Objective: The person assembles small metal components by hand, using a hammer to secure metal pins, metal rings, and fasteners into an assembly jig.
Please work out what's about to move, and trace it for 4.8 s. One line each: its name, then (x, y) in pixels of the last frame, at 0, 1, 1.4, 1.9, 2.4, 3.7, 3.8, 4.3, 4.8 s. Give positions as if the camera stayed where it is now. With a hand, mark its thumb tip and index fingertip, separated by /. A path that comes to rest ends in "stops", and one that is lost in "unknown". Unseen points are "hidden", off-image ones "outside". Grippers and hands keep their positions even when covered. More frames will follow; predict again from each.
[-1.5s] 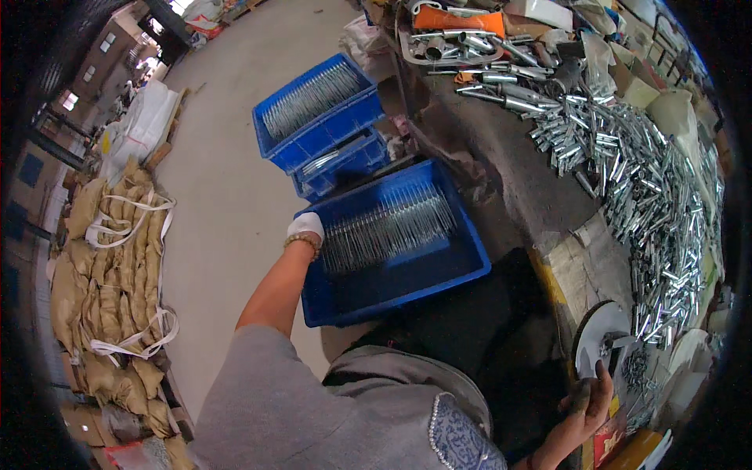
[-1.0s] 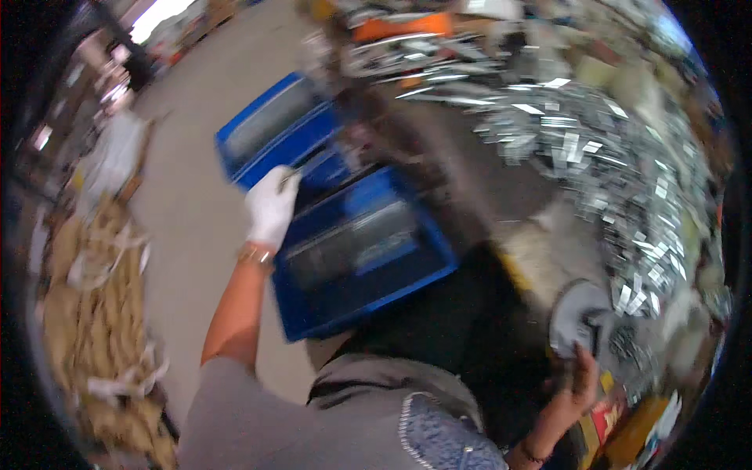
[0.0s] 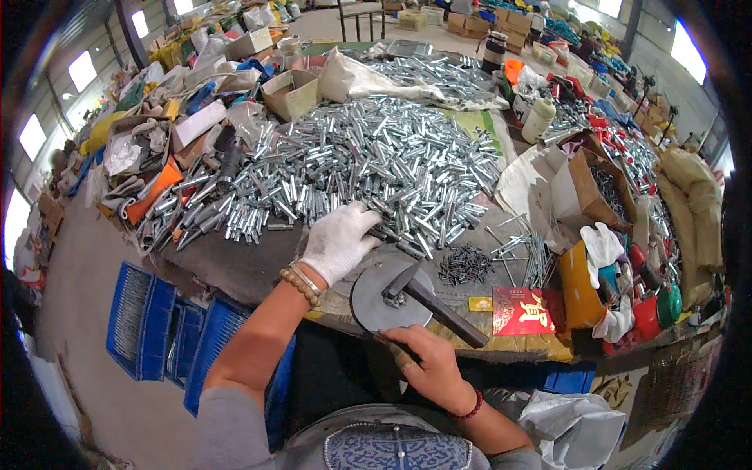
thin metal pin: hidden hidden (419, 311) (401, 322) (397, 324) hidden hidden hidden (416, 325)
left hand: (376, 240)/(373, 225) (343, 303)/(342, 296) (378, 324)/(377, 314) (373, 326)/(371, 317) (370, 325)/(369, 317) (369, 328)/(369, 319) (372, 329)/(371, 321) (370, 324)/(376, 314) (373, 329)/(370, 321)
right hand: (396, 354)/(385, 332) (517, 266)/(516, 256) (448, 334)/(438, 312) (427, 338)/(421, 322) (423, 336)/(415, 324) (390, 328)/(367, 291) (397, 333)/(385, 281) (395, 332)/(363, 296) (454, 331)/(444, 284)

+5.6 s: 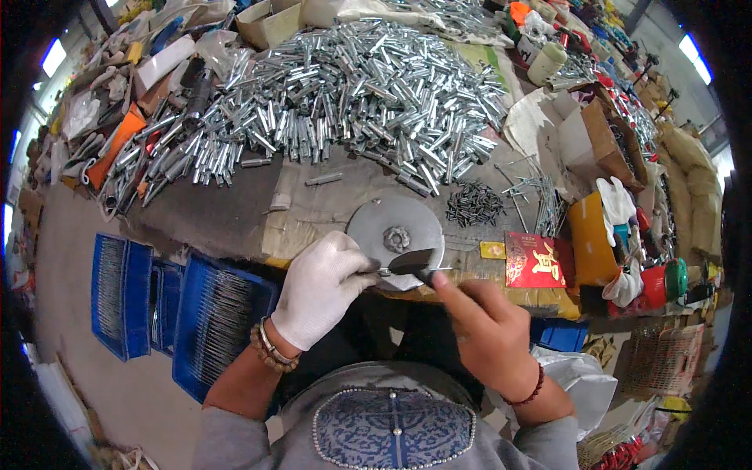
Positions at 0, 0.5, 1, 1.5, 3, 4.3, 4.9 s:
hammer with dark handle: (428, 273) (428, 263) (442, 241) stops
silver metal sleeve: (381, 271) (377, 275) (372, 269) (360, 265) hidden hidden hidden
thin metal pin: (421, 271) (409, 273) (391, 308) (372, 322) hidden hidden hidden
silver metal sleeve: (323, 179) (323, 179) (323, 179) (323, 179) (323, 179) (377, 253) (382, 266)
left hand: (367, 281)/(361, 272) (365, 281)/(358, 273) (359, 282)/(359, 259) (365, 288)/(341, 248) (173, 356)/(172, 356) (368, 260)/(362, 253) (373, 274)/(368, 263)
right hand: (460, 315)/(430, 277) (454, 299)/(431, 247) (400, 335)/(399, 312) (399, 337)/(387, 302) (466, 251)/(466, 223) (513, 218)/(523, 205) (491, 247)/(490, 225)

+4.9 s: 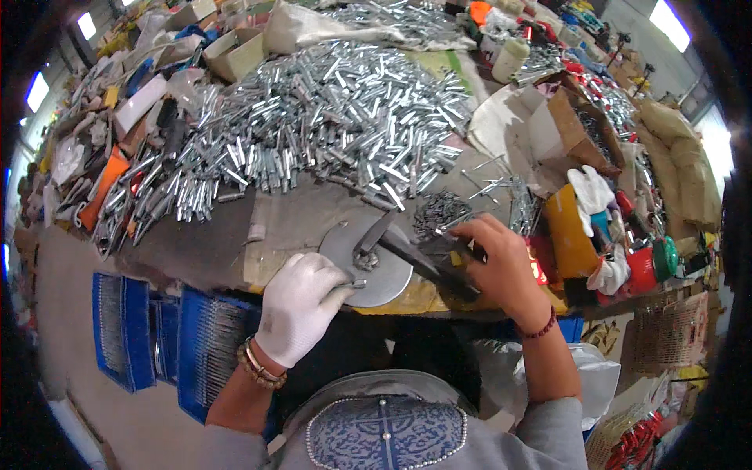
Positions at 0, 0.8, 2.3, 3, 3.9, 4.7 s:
hammer with dark handle: (411, 257) (411, 257) (411, 257) (411, 257) (411, 257) (402, 282)
thin metal pin: (447, 235) (375, 291) (396, 286) (398, 284) hidden (384, 286)
right hand: (463, 254)/(458, 233) (401, 305)/(392, 290) (486, 222)/(484, 210) (380, 301)/(364, 243) (375, 307)/(335, 275) (441, 310)/(408, 275)

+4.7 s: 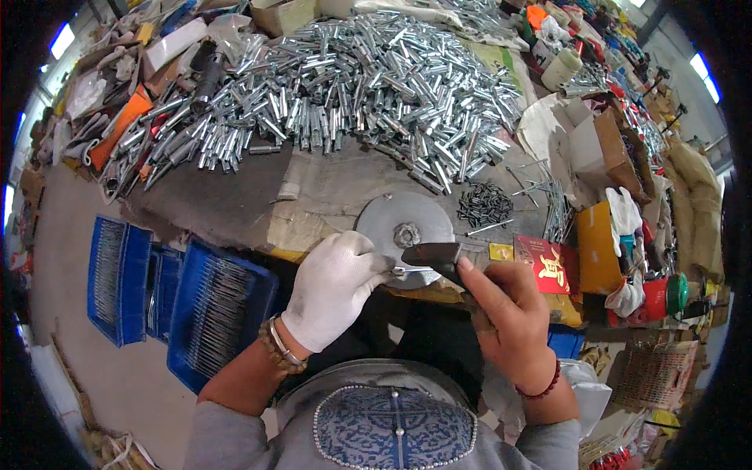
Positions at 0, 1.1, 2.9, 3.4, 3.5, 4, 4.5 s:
hammer with dark handle: (449, 267) (439, 255) (449, 238) stops
left hand: (380, 278)/(380, 267) (378, 278)/(377, 270) (191, 359)/(190, 357) (158, 331)/(158, 335) (151, 303)/(149, 305) (324, 164)/(309, 151) (337, 148)/(330, 131)
right hand: (477, 302)/(460, 261) (469, 292)/(443, 241) (452, 271)/(451, 239) (459, 268)/(456, 240) (469, 270)/(466, 244) (421, 306)/(410, 280) (413, 310)/(406, 287)

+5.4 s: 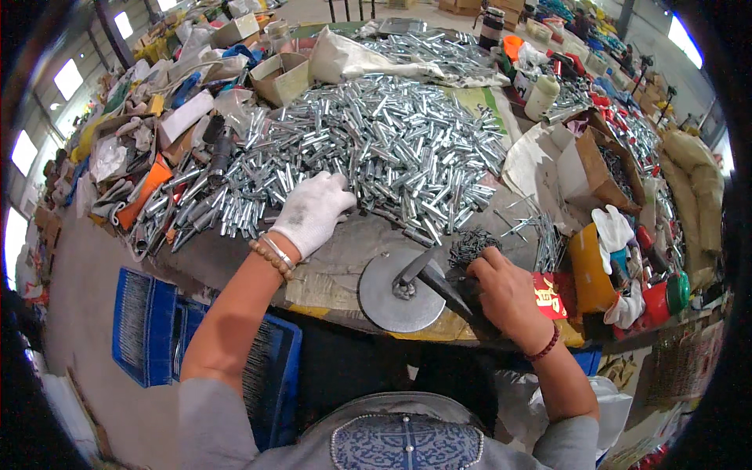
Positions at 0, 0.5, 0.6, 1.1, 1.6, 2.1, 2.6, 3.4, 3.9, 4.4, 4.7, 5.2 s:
silver metal sleeve: hidden (384, 277) (398, 291) (391, 313) (396, 315) (392, 316) (395, 316) stops
thin metal pin: (449, 292) (429, 305) (425, 308) (406, 314) (417, 316) (427, 319) (428, 317) (427, 318) (429, 318) (428, 317) hidden hidden
left hand: (341, 215)/(344, 208) (384, 284)/(374, 271) (392, 309)/(385, 295) (383, 316)/(383, 308) (386, 321)/(381, 312) (382, 321)/(382, 314) (386, 320)/(386, 314) (385, 321)/(386, 314) (386, 321)/(387, 313) (389, 323)/(388, 312) (384, 321)/(386, 313) (379, 317)/(387, 308)
right hand: (484, 283)/(475, 274) (480, 304)/(468, 287) (456, 324)/(442, 307) (429, 326)/(423, 314) (424, 325)/(416, 312) (475, 285)/(472, 271) (475, 273)/(466, 262) (471, 274)/(466, 263) (478, 275)/(472, 262) (428, 321)/(405, 271) (426, 319)/(398, 277) (404, 321)/(384, 292)

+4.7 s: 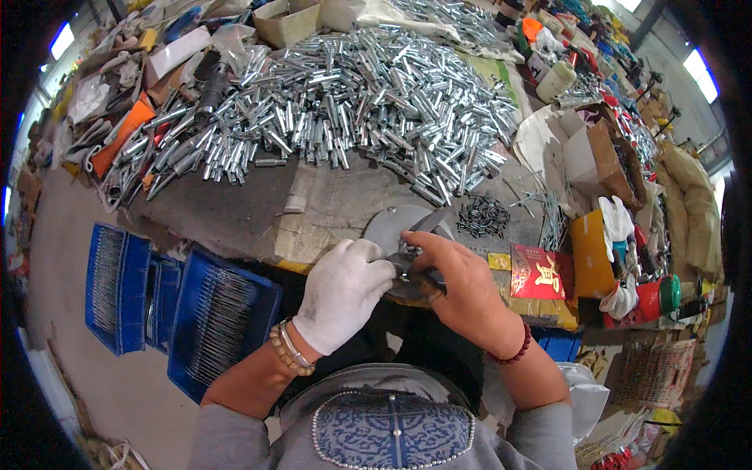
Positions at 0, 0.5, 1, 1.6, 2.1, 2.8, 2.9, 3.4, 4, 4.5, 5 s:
hammer with dark handle: (435, 227) (435, 227) (435, 227) (435, 227) (453, 247) (449, 276) (444, 279) (442, 257) (452, 254) stops
silver metal sleeve: (401, 277) (401, 277) (400, 277) (401, 276) (401, 275) (397, 276) (396, 277) (394, 279) (390, 278) (348, 273) hidden
thin metal pin: hidden hidden hidden hidden (433, 281) (423, 277) (436, 278) (427, 284) (400, 317) (361, 324) hidden
left hand: (384, 283)/(388, 274) (379, 279)/(388, 269) (387, 284)/(385, 275) (378, 284)/(384, 269) (391, 282)/(390, 273) (380, 283)/(381, 272) (383, 281)/(383, 271) (384, 283)/(385, 275) (373, 300)/(368, 266) (352, 298)/(331, 263) (189, 361)/(183, 359)
right hand: (431, 283)/(409, 234) (412, 284)/(394, 250) (430, 282)/(413, 236) (416, 285)/(397, 249) (465, 281)/(459, 237) (470, 312)/(456, 274) (469, 316)/(452, 279) (469, 293)/(450, 252) (404, 346)/(399, 324) (437, 332)/(429, 290) (467, 267)/(464, 239)

